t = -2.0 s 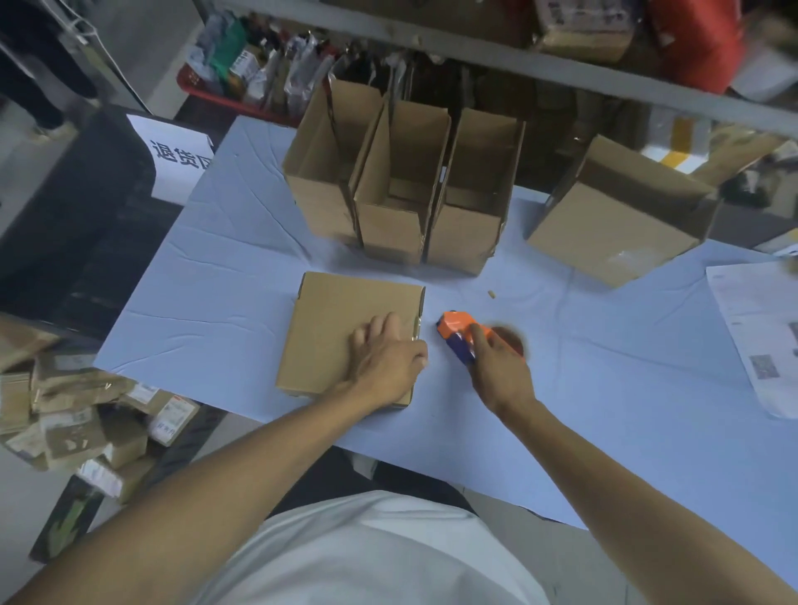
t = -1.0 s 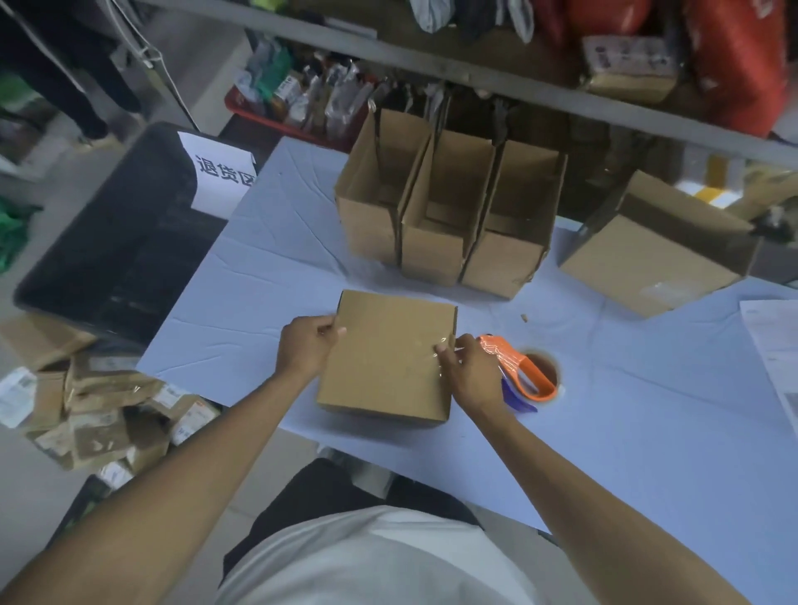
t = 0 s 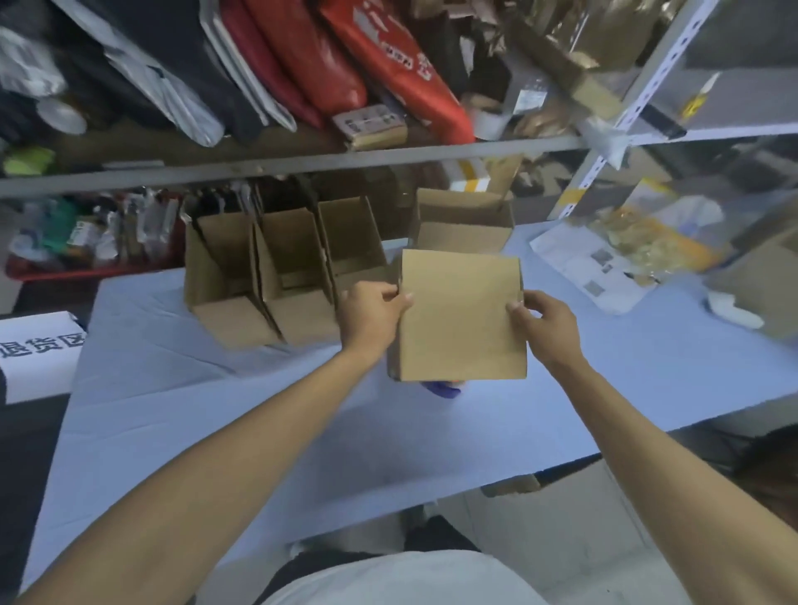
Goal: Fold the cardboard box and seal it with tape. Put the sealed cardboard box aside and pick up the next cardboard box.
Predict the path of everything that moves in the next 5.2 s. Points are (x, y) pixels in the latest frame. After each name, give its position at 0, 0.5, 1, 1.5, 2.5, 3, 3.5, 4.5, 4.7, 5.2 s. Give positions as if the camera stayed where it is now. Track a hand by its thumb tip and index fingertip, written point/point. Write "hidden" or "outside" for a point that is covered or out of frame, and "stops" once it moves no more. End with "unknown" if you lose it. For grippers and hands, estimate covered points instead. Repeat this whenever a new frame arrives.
brown cardboard box: (459, 316) (493, 285) (480, 268) stops
brown cardboard box: (228, 278) (228, 278) (228, 278) (228, 278) (228, 282) (216, 299) (200, 352) (214, 408) (228, 433) (333, 405)
left hand: (411, 291)/(405, 301) (471, 280)/(457, 268) (469, 296)/(452, 270) (435, 319)/(430, 283) (188, 332)/(187, 324) (190, 363)/(179, 316) (187, 401)/(180, 394) (120, 362)/(150, 384) (185, 423)/(181, 403) (319, 430)/(291, 370)
right hand: (513, 303)/(509, 298) (545, 290)/(555, 284) (531, 290)/(531, 270) (460, 319)/(465, 291) (239, 335)/(229, 295) (230, 315)/(225, 319) (215, 382)/(215, 371) (238, 367)/(250, 357) (258, 421)/(264, 376) (369, 409)/(378, 367)

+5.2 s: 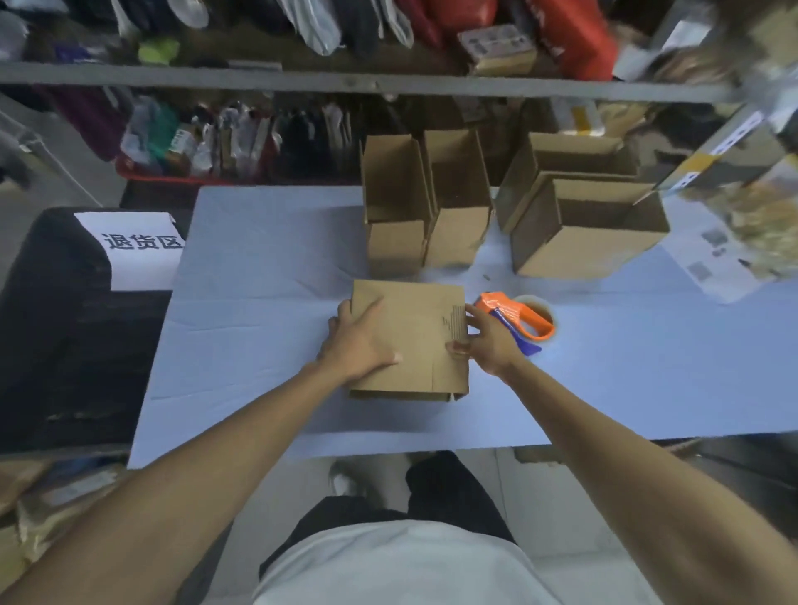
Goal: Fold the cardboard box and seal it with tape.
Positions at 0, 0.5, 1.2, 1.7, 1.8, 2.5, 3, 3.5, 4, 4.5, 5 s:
brown cardboard box: (409, 339) (432, 329) (433, 322) (469, 355) (468, 352) (473, 357) (463, 357) (416, 329) (409, 329) stops
orange and blue tape dispenser: (517, 321) (513, 309) (523, 309) (523, 297) (524, 294) (547, 297) (547, 297) (528, 299) (510, 302) (502, 292) (516, 288)
left hand: (402, 357)/(379, 297) (470, 347)/(456, 292) (487, 327)/(479, 280) (450, 299)/(437, 299) (448, 299)/(442, 295) (451, 301)/(455, 299) (460, 301)/(445, 290) (472, 331)/(449, 288) (456, 298)/(455, 289) (452, 297)/(457, 298) (432, 300)/(440, 302)
right hand: (450, 348)/(460, 310) (500, 314)/(516, 308) (526, 327)/(515, 291) (522, 307)/(524, 301) (525, 295)/(520, 296) (470, 301)/(469, 300) (471, 295)/(472, 301) (524, 326)/(530, 305) (508, 331)/(508, 294) (501, 323)/(495, 285) (522, 314)/(511, 282)

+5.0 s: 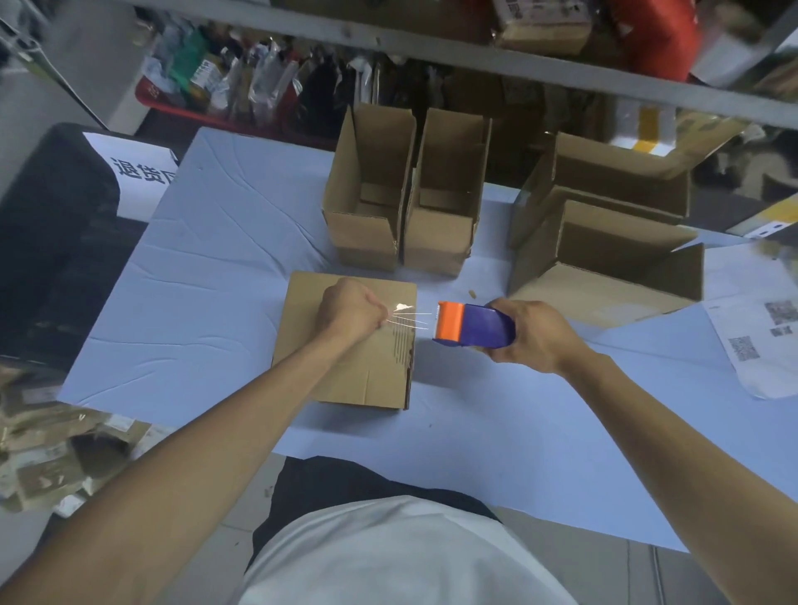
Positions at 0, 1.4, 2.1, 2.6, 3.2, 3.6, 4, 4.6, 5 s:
brown cardboard box: (345, 339) (345, 339) (348, 341) (345, 340) (343, 338) (343, 338) (349, 340) (339, 331) (300, 329)
orange and blue tape dispenser: (475, 326) (458, 330) (470, 352) (461, 353) (461, 344) (471, 355) (456, 358) (470, 343) (482, 351)
left hand: (380, 314)/(386, 318) (404, 319)/(407, 327) (372, 334)/(355, 328) (403, 348)/(415, 341) (399, 331)/(397, 334) (375, 347)/(369, 351) (384, 346)/(416, 339) (403, 360)/(399, 338) (316, 338)/(310, 338)
right hand: (480, 355)/(481, 314) (457, 364)/(459, 316) (479, 381)/(475, 338) (467, 376)/(473, 348) (460, 378)/(461, 333) (475, 388)/(470, 344) (463, 383)/(465, 354) (460, 356)/(470, 344) (347, 322)/(339, 302)

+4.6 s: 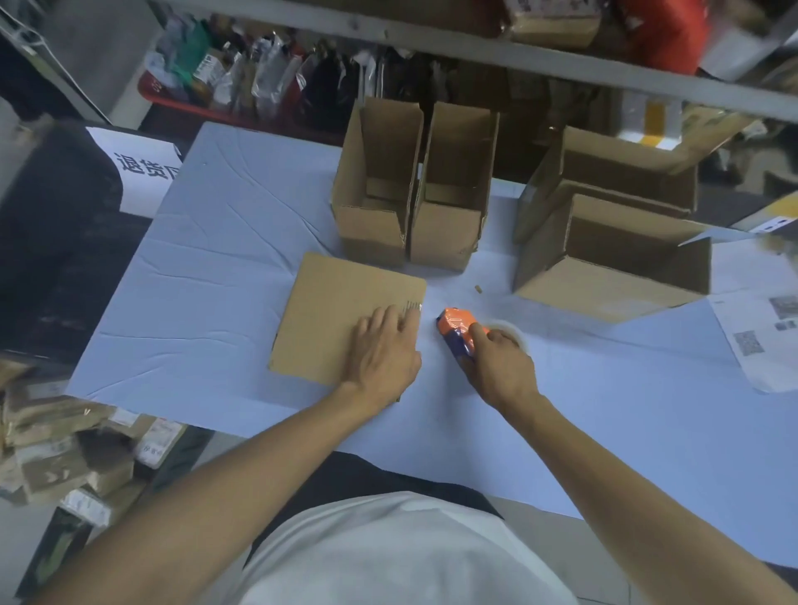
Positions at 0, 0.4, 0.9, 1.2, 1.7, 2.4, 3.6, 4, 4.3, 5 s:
brown cardboard box: (348, 324) (312, 321) (282, 351) (273, 354) (275, 363) (279, 330) (342, 346) (364, 387) (365, 390) (355, 375)
left hand: (411, 354)/(407, 331) (327, 331)/(321, 330) (274, 311)/(272, 312) (264, 307)/(262, 310) (287, 309)/(275, 309) (275, 305)/(254, 243) (368, 312)/(394, 277) (370, 316)/(378, 309) (371, 314)/(376, 313) (386, 340)/(372, 299)
right hand: (467, 349)/(478, 338) (358, 315)/(349, 295) (289, 301)/(289, 306) (294, 296)/(289, 304) (303, 298)/(303, 304) (362, 324)/(386, 311) (409, 333)/(404, 319) (390, 319)/(383, 315) (381, 319)/(387, 325) (412, 329)/(417, 343)

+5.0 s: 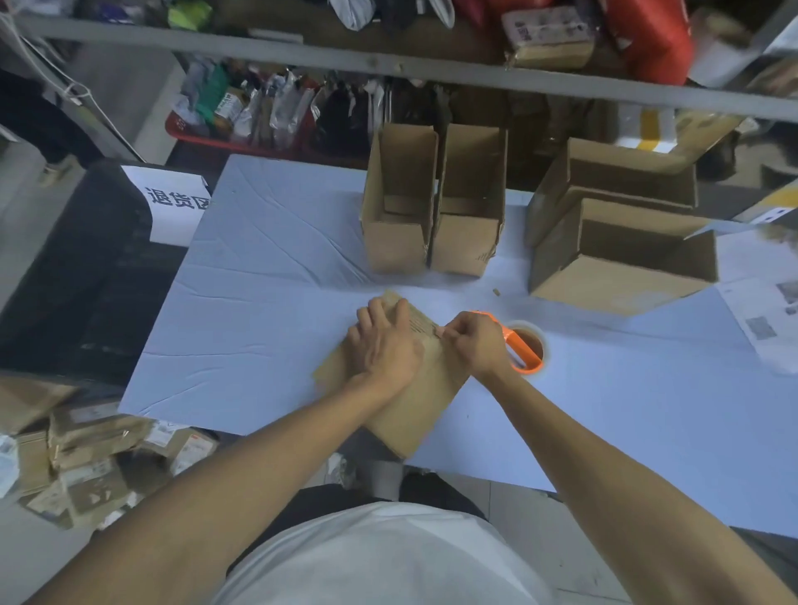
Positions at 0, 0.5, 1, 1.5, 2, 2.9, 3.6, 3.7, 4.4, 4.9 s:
brown cardboard box: (393, 375) (366, 346) (364, 343) (364, 343) (364, 343) (364, 343) (367, 340) (367, 340) stops
orange and blue tape dispenser: (514, 344) (498, 339) (476, 340) (461, 333) (454, 336) (491, 352) (469, 343) (464, 342) (469, 352) (485, 353)
left hand: (418, 342)/(402, 306) (414, 365)/(422, 306) (436, 312)/(441, 320) (423, 317)/(433, 314) (414, 320)/(423, 319) (389, 327)/(383, 334) (399, 308)/(399, 299) (416, 326)/(430, 325) (422, 338)/(424, 346) (385, 338)/(389, 341)
right hand: (441, 330)/(447, 343) (493, 359)/(486, 315) (472, 368)/(481, 320) (457, 364)/(462, 310) (447, 367)/(452, 314) (497, 377)/(487, 330) (480, 366)/(472, 329) (473, 365)/(468, 334) (470, 388)/(465, 333) (485, 387)/(479, 339)

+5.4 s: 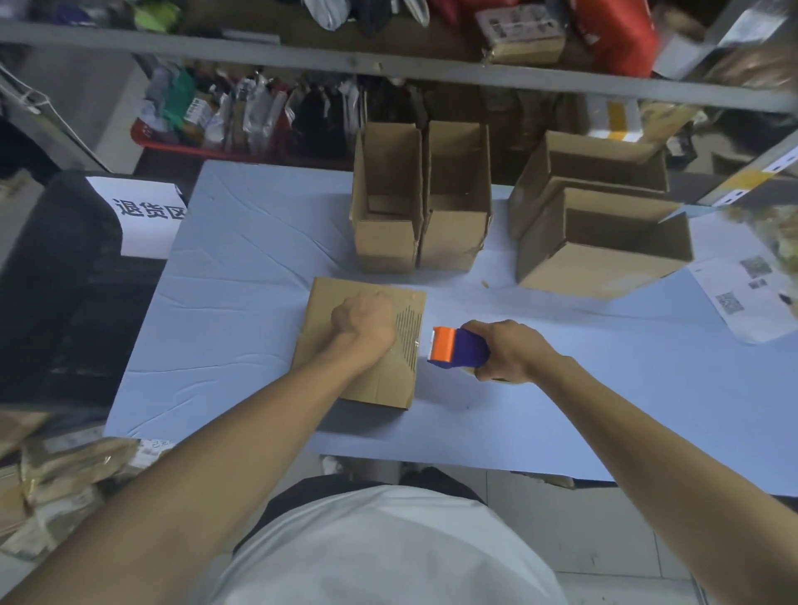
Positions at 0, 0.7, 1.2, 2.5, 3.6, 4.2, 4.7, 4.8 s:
brown cardboard box: (359, 342) (357, 342) (357, 342) (353, 337) (364, 380) (355, 379) (270, 301) (266, 304)
orange and blue tape dispenser: (464, 348) (467, 352) (484, 360) (475, 335) (489, 355) stops
left hand: (382, 326)/(378, 317) (412, 336)/(416, 349) (381, 343)/(379, 348) (415, 352)/(420, 348) (370, 317)/(375, 283) (361, 317)/(354, 320) (210, 286)/(209, 297) (209, 293)/(210, 295)
right hand: (476, 373)/(464, 336) (471, 387)/(467, 337) (487, 395)/(478, 346) (463, 344)/(483, 321) (407, 330)/(394, 329) (386, 325)/(386, 328) (309, 305)/(346, 299) (291, 301)/(329, 307)

